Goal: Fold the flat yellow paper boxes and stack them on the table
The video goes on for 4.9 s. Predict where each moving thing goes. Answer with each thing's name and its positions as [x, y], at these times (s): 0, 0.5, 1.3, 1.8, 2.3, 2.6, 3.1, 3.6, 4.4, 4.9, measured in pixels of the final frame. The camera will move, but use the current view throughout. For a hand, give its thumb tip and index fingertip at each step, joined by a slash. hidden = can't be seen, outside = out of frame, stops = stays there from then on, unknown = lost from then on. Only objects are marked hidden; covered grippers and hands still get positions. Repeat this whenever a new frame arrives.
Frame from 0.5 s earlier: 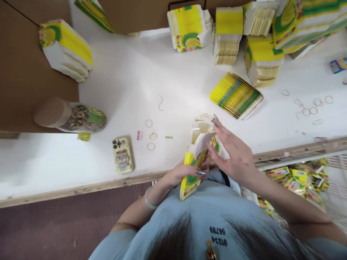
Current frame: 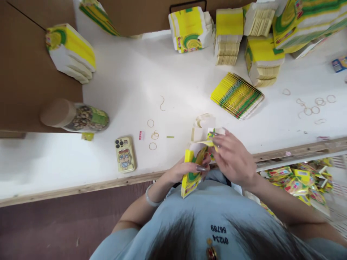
stack of flat yellow boxes: [194, 168] [178, 156] [185, 172] [214, 147] [205, 144] [183, 121] stops
stack of flat yellow boxes: [237, 95] [237, 95] [237, 95] [237, 95] [237, 95] [237, 95] [231, 85] [245, 97] [245, 135] [226, 171]
left hand: [205, 170]/[206, 166] [172, 145]/[180, 138] unknown
right hand: [211, 154]/[207, 152] [228, 141]/[229, 134] [201, 156]/[193, 152] [217, 138]/[214, 136] [206, 134]/[215, 117] [188, 112]/[199, 90] [235, 100]/[234, 71] [241, 98]/[245, 86] [237, 141]/[233, 140] [254, 158]/[243, 142]

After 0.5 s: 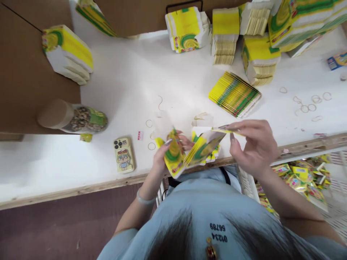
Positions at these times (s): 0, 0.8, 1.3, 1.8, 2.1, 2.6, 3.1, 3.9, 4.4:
stack of flat yellow boxes: [176, 155] [183, 171] [211, 145] [203, 142] [181, 120] stops
stack of flat yellow boxes: [235, 95] [235, 95] [235, 95] [235, 95] [235, 95] [228, 83] [242, 95] [242, 132] [223, 168]
right hand: [225, 138]/[226, 131] [199, 154]/[191, 151] [214, 136]/[211, 134] [204, 132]/[212, 115] [186, 111]/[196, 89] [232, 98]/[230, 69] [239, 96]/[242, 83] [234, 139]/[231, 138] [251, 155]/[241, 139]

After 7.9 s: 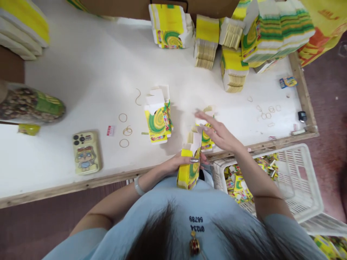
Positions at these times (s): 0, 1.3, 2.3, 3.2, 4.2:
stack of flat yellow boxes: [190, 163] [184, 163] [189, 165] [183, 163] [186, 165]
left hand: [195, 162]/[205, 160] [186, 154]/[196, 155] [196, 164]/[203, 165] [185, 151]/[197, 155] [195, 157]/[197, 162]
right hand: [204, 130]/[196, 114] [234, 118]/[236, 115] [206, 148]/[211, 134] [228, 121]/[229, 115] [197, 144]/[195, 137]

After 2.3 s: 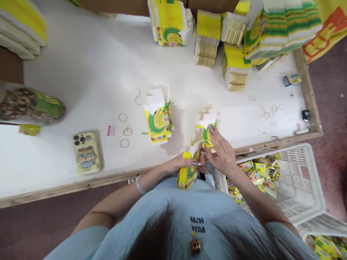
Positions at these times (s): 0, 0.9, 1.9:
stack of flat yellow boxes: [189, 166] [183, 164] [186, 165]
left hand: [196, 165]/[204, 165] [184, 151]/[197, 155] [195, 158]/[197, 163]
right hand: [206, 148]/[211, 134] [229, 121]/[230, 114] [197, 144]/[194, 137]

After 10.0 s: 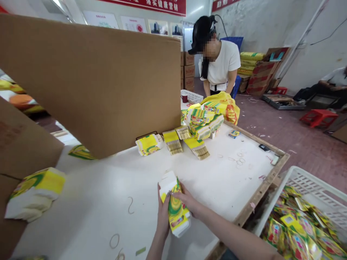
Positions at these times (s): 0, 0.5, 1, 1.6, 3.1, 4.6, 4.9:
stack of flat yellow boxes: [176, 207] [190, 198] [189, 196] stops
yellow paper box: hidden [190, 193] [199, 193] [192, 202] outside [274, 239] hidden
yellow paper box: hidden hidden hidden hidden hidden [188, 188] [183, 168]
left hand: [169, 191]/[159, 186] [181, 190]/[167, 182] [180, 196]/[172, 181] [192, 232]/[183, 205] outside [180, 177]/[182, 170] [186, 164]/[182, 166]
right hand: [171, 194]/[172, 183] [189, 187]/[200, 188] [201, 179]/[206, 190] [192, 208]/[187, 203] outside [264, 219]/[257, 213] [287, 215]/[290, 191]

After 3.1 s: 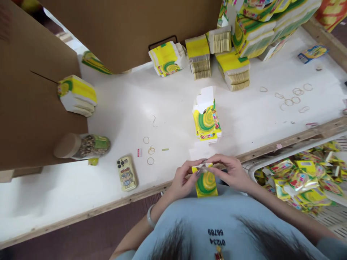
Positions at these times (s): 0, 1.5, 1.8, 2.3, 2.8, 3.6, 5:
yellow paper box: [205, 178] [282, 168] hidden hidden hidden hidden hidden
yellow paper box: hidden [208, 112] [203, 92] [211, 74] [233, 121] [202, 150] [208, 181]
left hand: [199, 172]/[203, 164] [200, 98]/[203, 90] [209, 87]/[202, 89] [215, 43]/[213, 63] [226, 152]/[211, 104] [196, 155]/[201, 142] [200, 169]/[209, 159]
right hand: [207, 167]/[205, 166] [283, 154]/[275, 148] [315, 157]/[341, 139] [213, 85]/[218, 62] [235, 119]/[213, 101] [211, 149]/[209, 143] [214, 179]/[200, 156]

